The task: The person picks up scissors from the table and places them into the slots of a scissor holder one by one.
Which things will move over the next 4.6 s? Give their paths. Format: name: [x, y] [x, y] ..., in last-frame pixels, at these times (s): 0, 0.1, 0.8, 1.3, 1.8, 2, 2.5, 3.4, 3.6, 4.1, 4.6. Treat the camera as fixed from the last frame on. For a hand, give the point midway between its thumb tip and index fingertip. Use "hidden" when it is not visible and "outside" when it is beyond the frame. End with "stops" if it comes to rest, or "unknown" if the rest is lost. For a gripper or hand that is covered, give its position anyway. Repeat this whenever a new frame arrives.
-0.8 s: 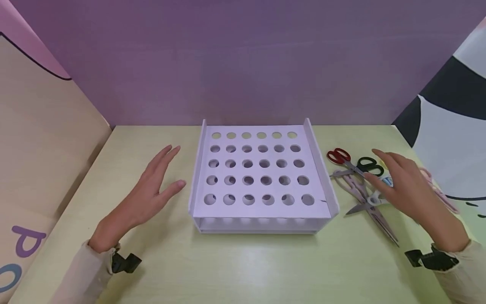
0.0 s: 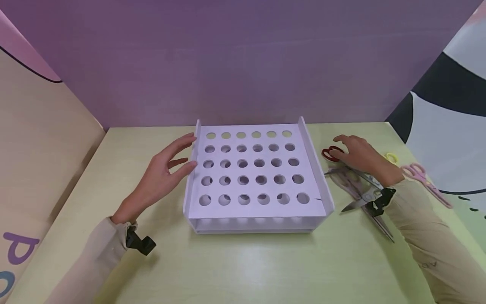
red-handled scissors: [333, 155] [333, 155] [333, 156] [335, 153] [349, 145] [352, 143] [354, 137] [351, 121] [348, 120] [351, 106] [341, 88]
right hand: [338, 147] [335, 150] [335, 157] [337, 151] [347, 139] [352, 135] [356, 126] [357, 112] [356, 110] [361, 96] [351, 79]

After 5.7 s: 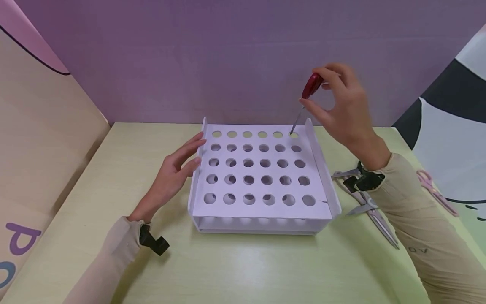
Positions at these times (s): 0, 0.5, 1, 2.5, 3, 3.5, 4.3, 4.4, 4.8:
red-handled scissors: [304, 99] [299, 112] [296, 121] [292, 123] stops
right hand: [315, 90] [306, 106] [302, 116] [309, 125] [331, 130] [348, 142] [382, 172] [386, 177] [393, 191]

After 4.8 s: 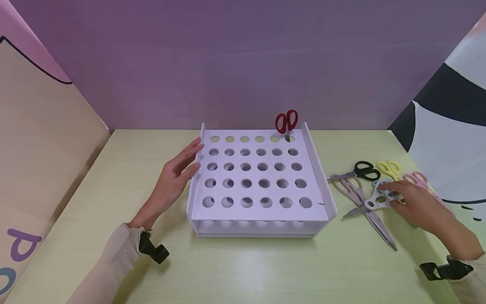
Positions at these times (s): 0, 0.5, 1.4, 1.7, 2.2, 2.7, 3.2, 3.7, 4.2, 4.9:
white kitchen scissors: [371, 203] [371, 204] [368, 197] [367, 197] [368, 201] [368, 192] [373, 182] [376, 175] [380, 162] [370, 142]
right hand: [388, 193] [388, 196] [393, 199] [392, 204] [391, 201] [400, 188] [409, 176] [415, 169] [427, 154] [411, 129]

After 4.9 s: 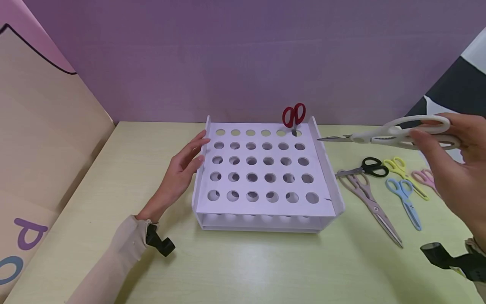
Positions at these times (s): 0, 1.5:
white kitchen scissors: [381, 138] [291, 109]
right hand: [423, 125] [306, 89]

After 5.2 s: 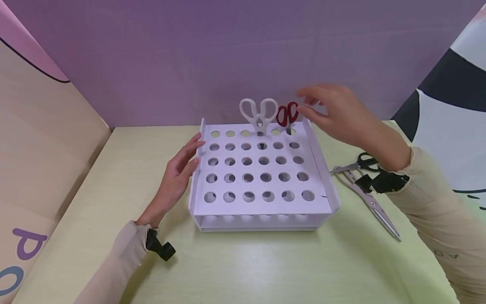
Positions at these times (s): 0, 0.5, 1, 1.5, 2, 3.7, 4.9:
long dusty-pink scissors: [369, 200] [369, 200] [369, 200] [369, 200] [370, 200] [380, 163] [380, 134]
right hand: [305, 107] [317, 131] [336, 149] [349, 170] [352, 174] [385, 148] [401, 120]

